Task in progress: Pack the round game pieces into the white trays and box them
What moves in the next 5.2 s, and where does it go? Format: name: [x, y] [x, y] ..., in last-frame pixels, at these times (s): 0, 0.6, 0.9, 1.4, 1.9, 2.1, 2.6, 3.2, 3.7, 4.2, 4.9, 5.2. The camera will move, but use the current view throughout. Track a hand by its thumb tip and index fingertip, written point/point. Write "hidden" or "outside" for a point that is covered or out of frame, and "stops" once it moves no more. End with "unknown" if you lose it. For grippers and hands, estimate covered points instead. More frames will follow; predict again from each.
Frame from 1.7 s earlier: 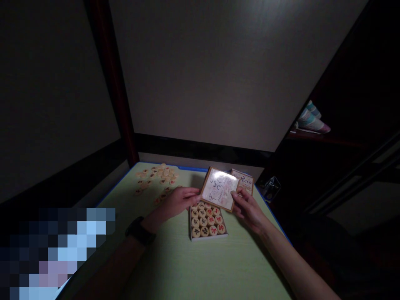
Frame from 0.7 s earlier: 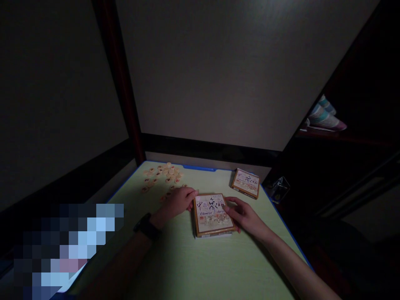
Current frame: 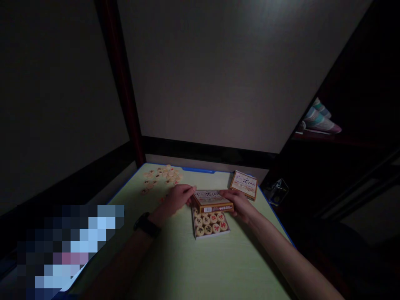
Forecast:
printed Chinese chess box lid: [212, 200] [211, 213] [211, 218] [209, 219] [210, 194] [213, 181] stops
printed Chinese chess box lid: [244, 184] [244, 184] [244, 184] [244, 184] [244, 184] [244, 184] [242, 181] [246, 174] [241, 179] [238, 218] [224, 195] [240, 193]
empty white tray: hidden hidden hidden hidden hidden hidden hidden [243, 187] [243, 187] [243, 187] [243, 187] [200, 245]
left hand: [197, 189]/[194, 199] [197, 203]/[197, 205] [197, 210]/[198, 206] [197, 223]/[200, 203] [200, 219]/[205, 197] [200, 214]/[202, 198] [200, 215]/[202, 206] [199, 214]/[202, 206] [199, 215]/[202, 206] [201, 211]/[203, 206] [195, 195]/[190, 202] [199, 225]/[198, 218]
right hand: [219, 195]/[217, 197] [218, 201]/[215, 208] [218, 209]/[215, 206] [220, 232]/[218, 208] [217, 207]/[216, 193] [217, 192]/[216, 183] [238, 189]/[243, 172] [248, 184]/[246, 166] [246, 191]/[239, 172] [255, 241]/[233, 202] [231, 217]/[226, 184] [244, 210]/[241, 184]

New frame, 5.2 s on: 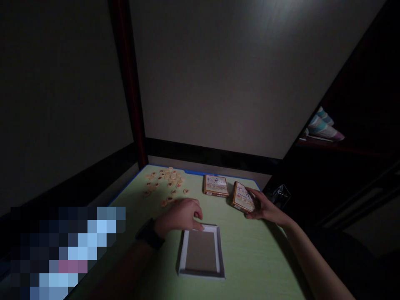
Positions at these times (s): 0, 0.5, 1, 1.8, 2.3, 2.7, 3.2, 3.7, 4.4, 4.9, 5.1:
round wooden piece with red character: [164, 203] [164, 203] [174, 217] stops
round wooden piece with red character: [170, 200] [170, 200] [179, 213] stops
left hand: [202, 230]/[201, 223] [200, 228]/[201, 224] [192, 196]/[185, 204] [170, 186]/[169, 190] [165, 183]/[165, 187] [156, 184]/[150, 184] [162, 188]/[162, 187] [161, 189]/[162, 187] [161, 189]/[166, 186] [166, 193]/[164, 189] [166, 194]/[164, 190]
right hand: [247, 216]/[244, 189] [245, 208]/[239, 183] [245, 207]/[241, 184] [210, 215]/[207, 220] [189, 192]/[185, 186] [188, 192]/[183, 189] [187, 192]/[183, 186] [187, 194]/[180, 185] [185, 194]/[179, 188] [183, 195]/[180, 192] [183, 195]/[180, 192]

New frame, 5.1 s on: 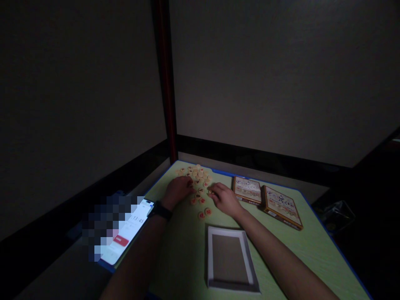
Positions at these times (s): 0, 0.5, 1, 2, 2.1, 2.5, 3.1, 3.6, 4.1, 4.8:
left hand: [193, 190]/[192, 186] [180, 182]/[184, 178] [186, 184]/[191, 178] [188, 182]/[190, 181] [188, 182]/[190, 180] [188, 180]/[192, 174] [197, 187]/[198, 183] [197, 200]/[199, 197] [195, 188]/[196, 188] [179, 182]/[181, 179]
right hand: [210, 194]/[207, 191] [210, 194]/[207, 191] [211, 195]/[206, 190] [200, 200]/[199, 199] [200, 200]/[200, 199] [197, 199]/[199, 199] [209, 194]/[210, 197] [222, 200]/[225, 203] [218, 199]/[218, 201] [191, 173]/[189, 173]

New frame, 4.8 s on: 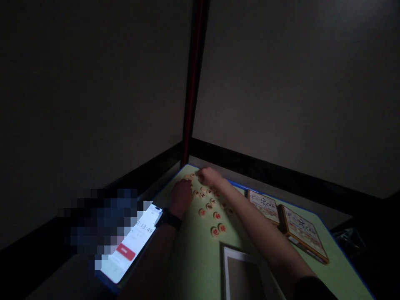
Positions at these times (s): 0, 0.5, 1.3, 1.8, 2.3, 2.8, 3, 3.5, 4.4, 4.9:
left hand: [189, 189]/[191, 185] [187, 182]/[189, 175] [200, 202]/[200, 201] [200, 203]/[201, 206] [197, 201]/[199, 203] [199, 200]/[200, 203] [196, 198]/[197, 200] stops
right hand: [202, 179]/[199, 180] [201, 187]/[196, 187] [208, 193]/[200, 194] [214, 189]/[208, 191] [218, 189]/[212, 191] [215, 192]/[212, 195] [215, 192]/[210, 194] [220, 189]/[213, 190] [226, 190]/[221, 192] [223, 187]/[220, 188]

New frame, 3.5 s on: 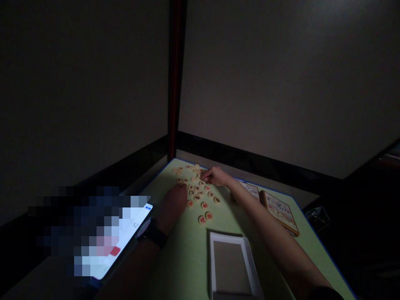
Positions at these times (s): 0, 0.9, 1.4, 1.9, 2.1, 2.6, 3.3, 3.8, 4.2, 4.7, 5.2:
right hand: [208, 180]/[201, 182] [214, 181]/[208, 184] [211, 179]/[208, 180] [212, 178]/[208, 180] [207, 179]/[203, 181] [210, 177]/[204, 180] [203, 177]/[199, 178] [206, 177]/[202, 178] [195, 180]/[192, 181] [196, 177]/[191, 178] [198, 184]/[195, 182]

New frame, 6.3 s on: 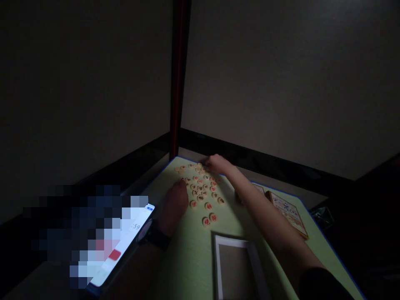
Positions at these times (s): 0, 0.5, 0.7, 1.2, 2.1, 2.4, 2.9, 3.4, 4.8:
right hand: [210, 168]/[206, 169] [207, 175]/[206, 173] [208, 174]/[206, 173] [214, 172]/[209, 174] [204, 173]/[199, 174] [205, 170]/[200, 172] [197, 173]/[191, 173] [201, 166]/[196, 169] [201, 165]/[198, 166]

